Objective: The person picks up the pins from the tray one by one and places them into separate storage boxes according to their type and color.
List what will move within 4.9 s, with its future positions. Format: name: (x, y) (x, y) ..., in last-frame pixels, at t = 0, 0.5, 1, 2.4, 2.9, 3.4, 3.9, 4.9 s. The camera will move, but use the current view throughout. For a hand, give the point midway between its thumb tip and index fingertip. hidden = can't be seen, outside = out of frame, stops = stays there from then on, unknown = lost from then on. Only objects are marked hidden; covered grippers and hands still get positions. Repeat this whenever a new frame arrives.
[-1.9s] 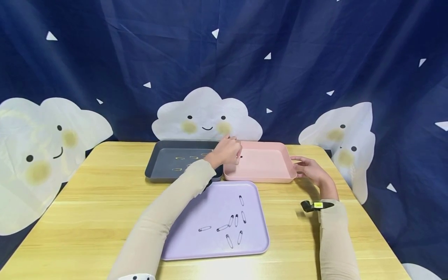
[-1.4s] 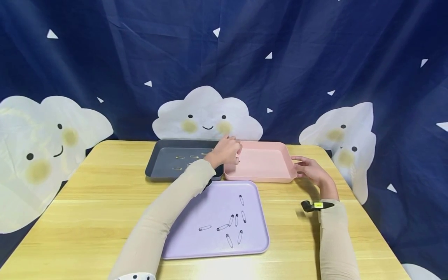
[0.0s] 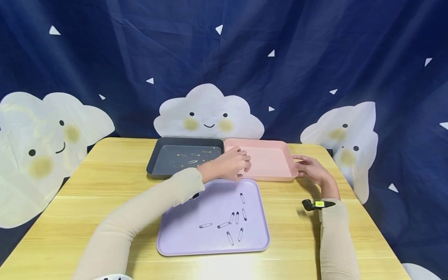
black safety pin: (242, 198) (242, 198) (242, 198) (242, 199) (243, 200) (243, 199) (243, 185) (244, 164)
left hand: (242, 174) (240, 193) (240, 197) (235, 198) (236, 198) (235, 199) (239, 186) (238, 166)

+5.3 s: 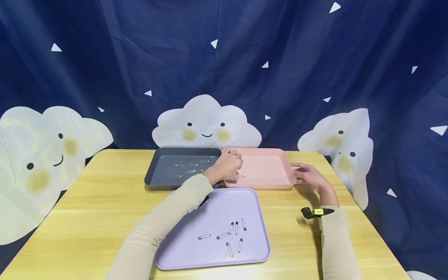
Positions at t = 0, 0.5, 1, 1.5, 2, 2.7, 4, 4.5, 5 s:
left hand: (236, 172) (235, 183) (245, 209) (242, 221) (242, 224) stops

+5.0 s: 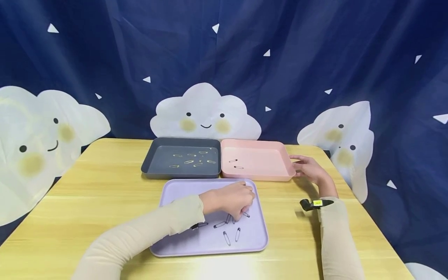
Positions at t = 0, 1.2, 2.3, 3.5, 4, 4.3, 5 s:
black safety pin: (246, 214) (244, 164) (248, 157) (247, 166) stops
left hand: (237, 215) (237, 165) (241, 158) (240, 160) (241, 183) (239, 205) (231, 219)

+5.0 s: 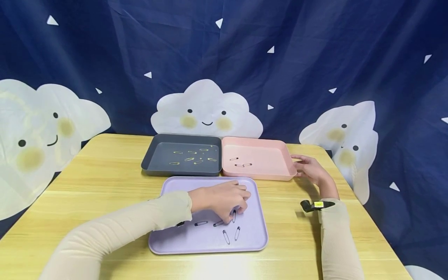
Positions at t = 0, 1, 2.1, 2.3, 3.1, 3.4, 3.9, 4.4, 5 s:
black safety pin: (234, 217) (239, 213) (249, 166) (247, 158) (249, 152) (247, 155) (246, 158) stops
left hand: (232, 218) (232, 214) (241, 170) (240, 160) (243, 154) (245, 153) (246, 154) (239, 163) (220, 198)

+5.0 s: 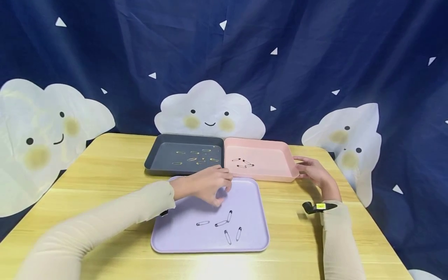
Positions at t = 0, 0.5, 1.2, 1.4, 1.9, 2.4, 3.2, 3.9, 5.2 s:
black safety pin: (203, 223) (203, 223) (205, 218) (205, 217) (205, 217) (206, 217) (207, 212) (213, 190) (264, 151)
left hand: (223, 198) (203, 220) (198, 218) (198, 217) (196, 217) (197, 217) (198, 213) (209, 189) (257, 152)

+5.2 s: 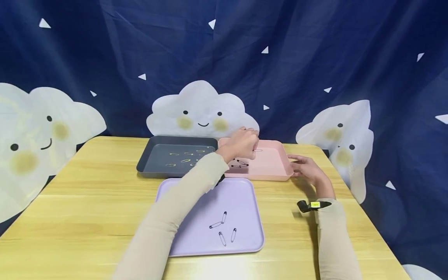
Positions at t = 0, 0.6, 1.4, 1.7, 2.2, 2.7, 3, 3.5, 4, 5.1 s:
black safety pin: (258, 150) (260, 158) (253, 162) stops
left hand: (250, 152) (254, 160) (250, 157) (242, 154) (226, 156) (220, 184) (220, 199) (221, 216) (220, 218) (217, 218)

